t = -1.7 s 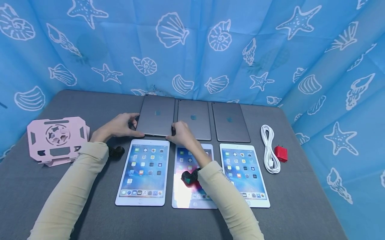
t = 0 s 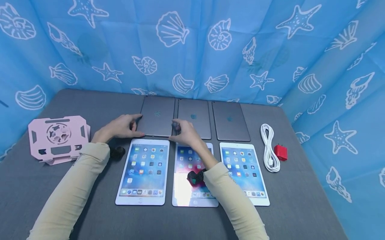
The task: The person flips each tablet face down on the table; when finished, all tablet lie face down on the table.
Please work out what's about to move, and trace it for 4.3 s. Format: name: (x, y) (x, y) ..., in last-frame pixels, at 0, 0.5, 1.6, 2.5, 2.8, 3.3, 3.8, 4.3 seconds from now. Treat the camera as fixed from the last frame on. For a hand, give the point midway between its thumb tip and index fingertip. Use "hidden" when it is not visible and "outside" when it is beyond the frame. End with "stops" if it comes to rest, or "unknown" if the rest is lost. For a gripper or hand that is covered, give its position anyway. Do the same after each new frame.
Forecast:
left hand: (147, 124) (170, 129) (217, 148) (228, 154) (228, 155) (227, 159) stops
right hand: (175, 129) (198, 132) (248, 147) (253, 152) (253, 151) (256, 150) (258, 140) (253, 137)

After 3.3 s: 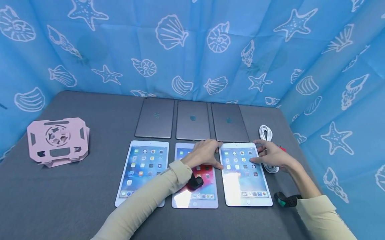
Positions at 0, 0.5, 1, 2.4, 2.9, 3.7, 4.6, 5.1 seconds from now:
gold tablet with white front: (245, 173) (244, 171) (243, 170) (241, 170) (237, 170) (223, 169) (232, 173) (237, 173)
left hand: (226, 160) (226, 161) (226, 161) (234, 150) (237, 135) (223, 138) (219, 148) (222, 151)
right hand: (255, 151) (257, 141) (252, 138) (246, 135) (241, 136) (230, 153) (236, 154) (243, 154)

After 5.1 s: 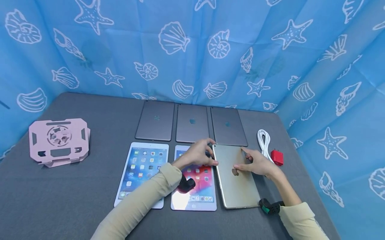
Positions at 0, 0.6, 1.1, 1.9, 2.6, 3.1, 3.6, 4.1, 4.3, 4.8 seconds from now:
left hand: (221, 153) (225, 154) (226, 154) (214, 154) (185, 153) (182, 157) stops
right hand: (242, 157) (247, 159) (248, 159) (236, 154) (212, 155) (208, 163) (209, 165) (212, 158) (213, 157) (215, 155)

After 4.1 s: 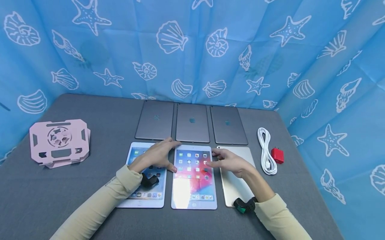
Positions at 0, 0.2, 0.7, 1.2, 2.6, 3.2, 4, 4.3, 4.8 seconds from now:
gold tablet with red wallpaper: (194, 176) (194, 175) (194, 174) (197, 173) (211, 171) (208, 170) (203, 170) (201, 170) (195, 171)
left hand: (184, 156) (183, 156) (184, 157) (187, 157) (211, 157) (213, 137) (207, 139) (203, 139) (193, 140)
right hand: (212, 157) (212, 156) (215, 154) (217, 150) (216, 143) (214, 144) (210, 153) (209, 156) (205, 157)

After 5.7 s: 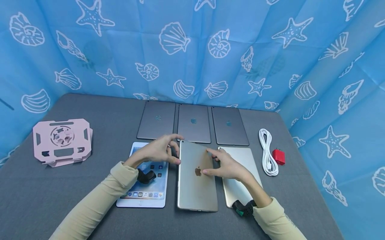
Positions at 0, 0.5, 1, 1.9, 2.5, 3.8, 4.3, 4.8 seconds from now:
left hand: (187, 150) (186, 154) (187, 155) (181, 156) (154, 151) (141, 153) stops
right hand: (209, 159) (210, 161) (210, 163) (205, 163) (183, 162) (169, 156) (172, 152) (172, 146)

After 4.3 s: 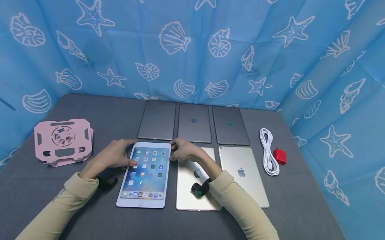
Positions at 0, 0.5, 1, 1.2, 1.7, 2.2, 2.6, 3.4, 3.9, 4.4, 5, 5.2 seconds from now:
gold tablet with white front: (145, 174) (144, 174) (147, 173) (151, 171) (156, 172) (160, 170) (154, 171) (147, 171) (142, 172) (142, 171) (146, 173) (146, 174)
left hand: (141, 152) (141, 152) (147, 152) (150, 152) (162, 154) (167, 156) (162, 144) (149, 136) (142, 138) (140, 141) (141, 148) (142, 150)
right hand: (173, 152) (173, 146) (174, 140) (173, 138) (170, 134) (168, 133) (165, 138) (164, 152) (163, 156) (163, 155) (168, 157) (168, 157)

